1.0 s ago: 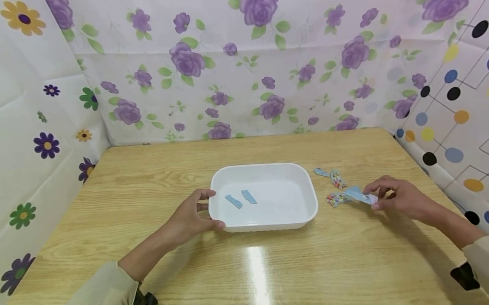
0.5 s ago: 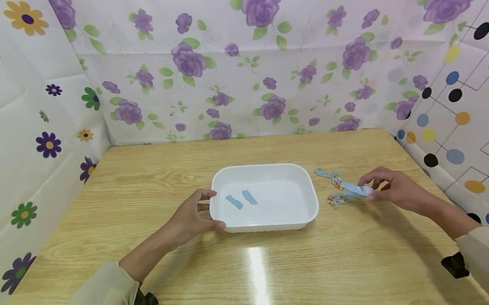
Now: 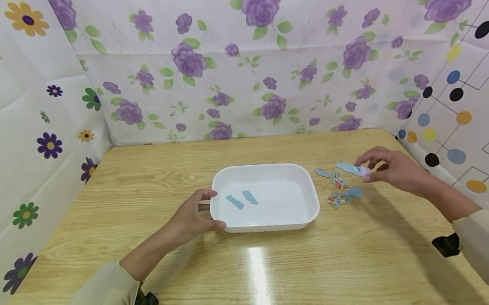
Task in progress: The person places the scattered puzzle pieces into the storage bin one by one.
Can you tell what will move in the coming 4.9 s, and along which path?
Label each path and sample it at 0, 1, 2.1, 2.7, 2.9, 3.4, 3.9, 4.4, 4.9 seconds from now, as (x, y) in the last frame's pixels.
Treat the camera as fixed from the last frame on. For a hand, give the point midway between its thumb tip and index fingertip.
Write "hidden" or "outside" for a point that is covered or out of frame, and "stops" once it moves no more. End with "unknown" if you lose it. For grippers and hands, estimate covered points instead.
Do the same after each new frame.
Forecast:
long blue puzzle piece with lilac end: (353, 169) (328, 160) (296, 169) (278, 177) (271, 179) (269, 194) stops
right hand: (352, 171) (329, 161) (297, 169) (279, 178) (272, 181) (267, 183) (279, 174) (294, 166) (302, 165)

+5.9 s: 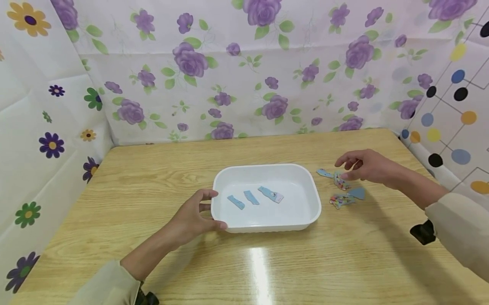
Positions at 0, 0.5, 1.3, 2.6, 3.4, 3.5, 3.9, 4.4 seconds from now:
wide multicolored puzzle piece: (341, 182) (341, 182) (341, 182) (340, 182) (341, 182) (341, 182) (341, 178) (337, 168)
right hand: (333, 170) (335, 170) (334, 174) (330, 180) (332, 181) (333, 180) (333, 175) (330, 166)

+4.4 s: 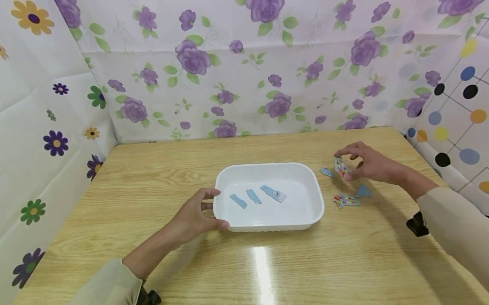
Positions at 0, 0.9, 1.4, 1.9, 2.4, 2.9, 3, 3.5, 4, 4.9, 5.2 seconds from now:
wide multicolored puzzle piece: (342, 168) (316, 162) (299, 172) (292, 177) (290, 190) stops
right hand: (334, 165) (308, 159) (292, 172) (287, 177) (286, 181) (286, 173) (287, 170) (295, 161) (309, 154) (321, 168) (321, 171)

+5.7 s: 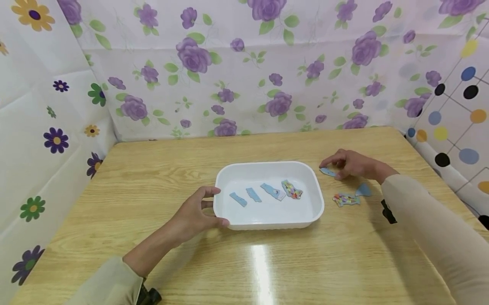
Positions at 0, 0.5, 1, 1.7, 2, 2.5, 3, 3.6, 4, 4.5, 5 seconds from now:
small oblong blue puzzle piece: (329, 172) (329, 171) (330, 161) (310, 155) (296, 161) (277, 176) (258, 201) (257, 213) stops
right hand: (322, 171) (323, 170) (324, 161) (305, 154) (291, 161) (274, 176) (256, 201) (252, 200) (267, 181) (303, 164) (329, 163)

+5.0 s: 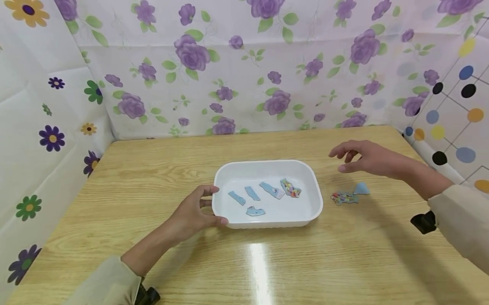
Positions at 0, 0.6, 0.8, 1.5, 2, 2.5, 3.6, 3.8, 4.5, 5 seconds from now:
triangular blue puzzle piece: (361, 189) (361, 189) (361, 189) (361, 189) (361, 189) (361, 190) (360, 176) (358, 169) (333, 166) (300, 183)
right hand: (328, 161) (352, 169) (354, 172) (358, 187) (356, 189) (357, 187) (360, 175) (357, 167) (332, 165) (300, 182)

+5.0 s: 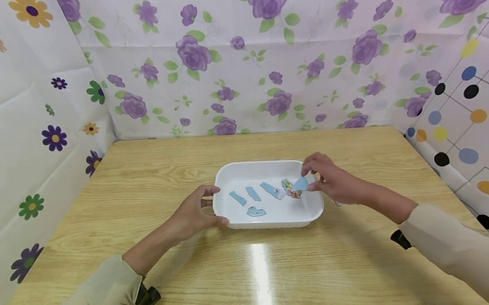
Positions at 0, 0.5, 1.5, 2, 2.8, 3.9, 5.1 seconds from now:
triangular blue puzzle piece: (301, 184) (282, 201) (281, 213) stops
elongated multicolored puzzle piece: (345, 199) (345, 199) (345, 199) (345, 199) (345, 199) (340, 199) (327, 177)
right hand: (301, 183) (281, 199) (301, 187) (325, 176) (342, 190) (338, 197) (326, 176)

